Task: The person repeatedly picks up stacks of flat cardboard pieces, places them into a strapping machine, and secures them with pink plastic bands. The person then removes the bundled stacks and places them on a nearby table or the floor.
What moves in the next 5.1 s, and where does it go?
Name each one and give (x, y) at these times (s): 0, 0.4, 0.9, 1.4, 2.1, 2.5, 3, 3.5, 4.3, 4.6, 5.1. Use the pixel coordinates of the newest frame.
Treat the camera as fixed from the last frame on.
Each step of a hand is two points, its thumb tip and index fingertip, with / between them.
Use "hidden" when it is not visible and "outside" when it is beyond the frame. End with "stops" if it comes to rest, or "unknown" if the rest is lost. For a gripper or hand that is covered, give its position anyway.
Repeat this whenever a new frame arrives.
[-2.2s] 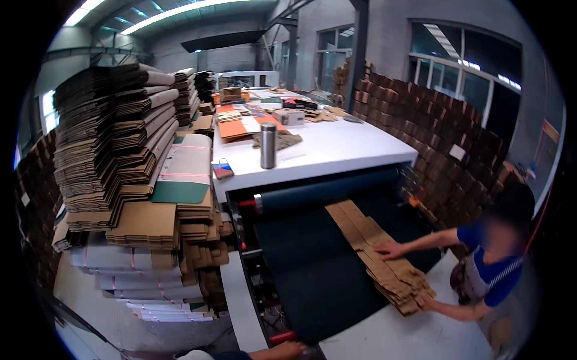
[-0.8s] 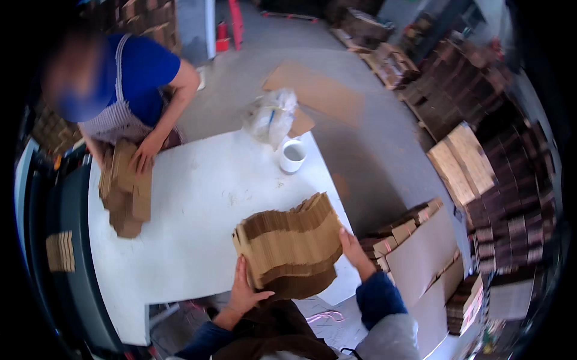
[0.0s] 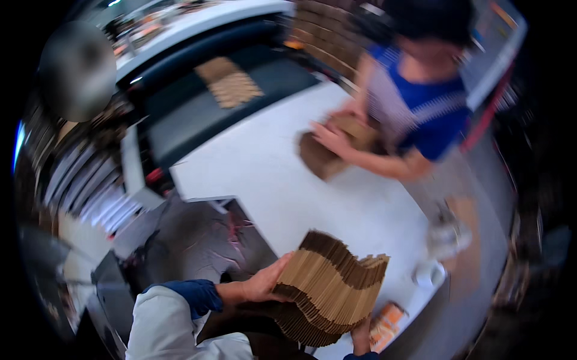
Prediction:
stack of flat brown cardboard pieces: (330, 288) (195, 269) (95, 274) (117, 317) (121, 313) (117, 312) (102, 309) (102, 304) (100, 306) (98, 308) (96, 309)
left hand: (289, 301)/(292, 255) (177, 300)/(147, 260) (97, 293)/(97, 291) (114, 329)/(126, 328) (119, 326)/(132, 329) (118, 326)/(130, 330) (114, 313)/(116, 330) (113, 311)/(112, 326) (113, 315)/(111, 329) (106, 316)/(108, 330) (105, 317)/(107, 330)
right hand: (349, 314)/(355, 305) (253, 248)/(247, 236) (88, 236)/(97, 243) (98, 296)/(112, 298) (111, 291)/(119, 287) (106, 295)/(118, 294) (94, 286)/(99, 288) (106, 282)/(105, 278) (108, 290)/(103, 283) stops

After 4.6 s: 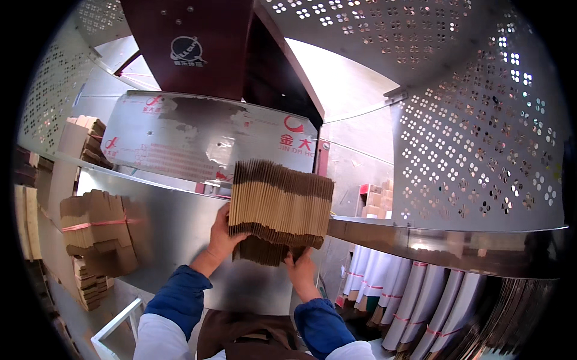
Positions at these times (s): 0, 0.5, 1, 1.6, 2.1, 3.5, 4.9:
stack of flat brown cardboard pieces: (279, 211) (282, 203) (286, 201) (290, 200) (288, 199) (277, 224) (235, 268)
left hand: (251, 236)/(232, 204) (253, 227)/(235, 197) (256, 229)/(242, 198) (260, 227)/(246, 196) (257, 224)/(243, 193) (247, 249)/(231, 217) (207, 296)/(192, 247)
right hand: (288, 256)/(306, 248) (291, 247)/(309, 237) (293, 249)/(311, 238) (295, 247)/(313, 236) (293, 247)/(309, 237) (284, 268)/(301, 255) (272, 275)/(280, 255)

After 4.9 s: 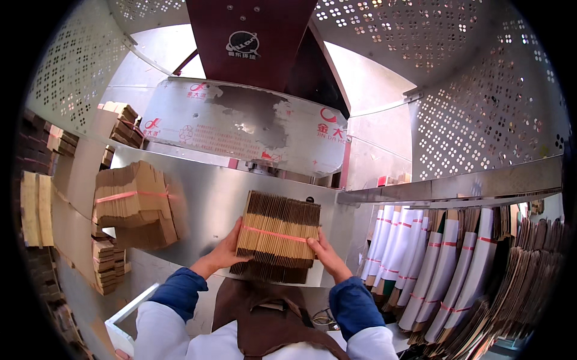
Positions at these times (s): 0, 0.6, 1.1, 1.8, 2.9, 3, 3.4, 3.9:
stack of flat brown cardboard pieces: (279, 235) (288, 229) (312, 237) (298, 234) (312, 232) (311, 232) (316, 233) (316, 233)
left hand: (251, 263)/(237, 218) (270, 258)/(250, 212) (312, 277)/(313, 244) (307, 285)/(314, 274) (302, 256)/(290, 245) (306, 253)/(295, 241) (236, 252)/(229, 236) (106, 187)/(119, 186)
right hand: (314, 239)/(317, 226) (326, 231)/(310, 228) (368, 236)/(364, 235) (296, 143)/(294, 143) (345, 254)/(349, 247) (345, 253)/(349, 247) (358, 260)/(368, 249) (169, 180)/(166, 184)

